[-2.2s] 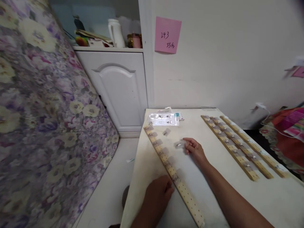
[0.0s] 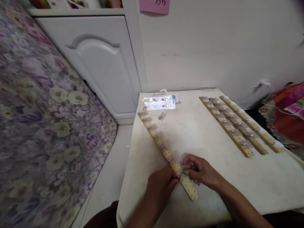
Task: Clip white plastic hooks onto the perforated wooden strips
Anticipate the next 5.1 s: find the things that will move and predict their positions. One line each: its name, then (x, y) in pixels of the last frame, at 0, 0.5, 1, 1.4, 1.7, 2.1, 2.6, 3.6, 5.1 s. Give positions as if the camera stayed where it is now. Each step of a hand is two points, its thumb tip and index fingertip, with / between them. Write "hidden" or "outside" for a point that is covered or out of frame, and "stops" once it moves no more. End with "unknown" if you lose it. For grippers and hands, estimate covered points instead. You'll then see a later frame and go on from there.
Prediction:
left hand: (177, 181)/(178, 183) (177, 181)/(177, 184) (177, 179)/(177, 183) (176, 180)/(176, 184) (175, 182)/(175, 186) (175, 180)/(175, 184) (176, 179)/(175, 183) (173, 176)/(174, 181) (169, 180)/(171, 183)
right hand: (185, 172)/(185, 168) (185, 172)/(186, 169) (186, 172)/(186, 168) (185, 172)/(185, 168) (189, 166)/(187, 162) (183, 168)/(183, 164) (183, 171)/(186, 168) (183, 171)/(187, 169) (173, 120)/(172, 121)

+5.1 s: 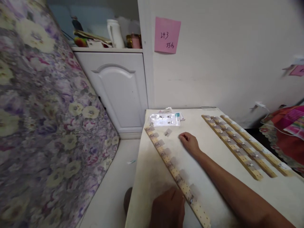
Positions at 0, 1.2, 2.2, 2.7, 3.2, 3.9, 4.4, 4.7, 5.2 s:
perforated wooden strip: (171, 168) (171, 168) (179, 175) (181, 173) (184, 173) (185, 177) (184, 179) stops
small translucent plastic hook: (168, 132) (214, 178) (209, 219) (209, 220) (209, 219) (213, 224) hidden hidden hidden
left hand: (181, 202)/(183, 205) (169, 189)/(171, 189) outside/(206, 223) outside/(206, 220) outside/(209, 223) outside/(200, 226) outside/(199, 225) outside outside
right hand: (181, 136)/(180, 137) (225, 179)/(220, 173) (215, 210)/(208, 204) (215, 214)/(208, 202) (212, 215)/(207, 205) outside/(224, 225) outside outside outside/(219, 227)

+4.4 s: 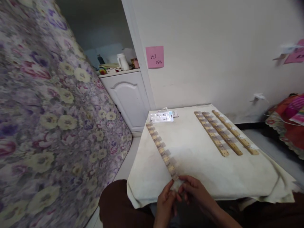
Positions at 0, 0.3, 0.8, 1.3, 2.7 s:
left hand: (175, 188)/(173, 181) (173, 188)/(172, 180) (171, 187)/(172, 179) (168, 186)/(171, 180) (167, 188)/(170, 189)
right hand: (182, 184)/(179, 179) (179, 184)/(178, 179) (179, 179)/(179, 176) (172, 177)/(174, 177) (169, 178)/(169, 176)

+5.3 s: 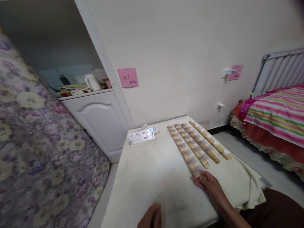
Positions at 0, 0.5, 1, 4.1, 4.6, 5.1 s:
right hand: (198, 174)/(198, 174) (203, 182)/(202, 175) (204, 185)/(204, 179) unknown

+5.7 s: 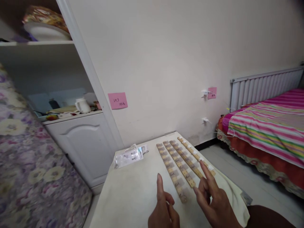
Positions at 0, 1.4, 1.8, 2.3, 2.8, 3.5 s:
left hand: (166, 206)/(155, 179) (182, 203)/(183, 202) (182, 205)/(182, 202) (181, 201)/(182, 202) (180, 200)/(180, 198) (177, 196)/(175, 188)
right hand: (198, 187)/(203, 163) (190, 202)/(189, 198) (190, 204)/(189, 199) (189, 201)/(188, 198) (186, 196)/(187, 196) (182, 195)/(183, 195)

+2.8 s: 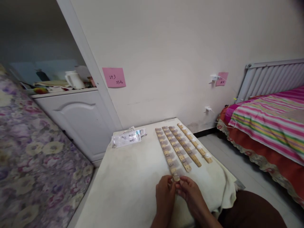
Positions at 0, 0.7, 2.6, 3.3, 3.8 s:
perforated wooden strip: (167, 153) (166, 153) (126, 200) (124, 202) (124, 204)
left hand: (173, 182)/(174, 180) (171, 178)/(169, 171) outside/(133, 221) outside/(120, 219) outside/(120, 209)
right hand: (179, 180)/(180, 179) (176, 178)/(177, 178) outside outside outside

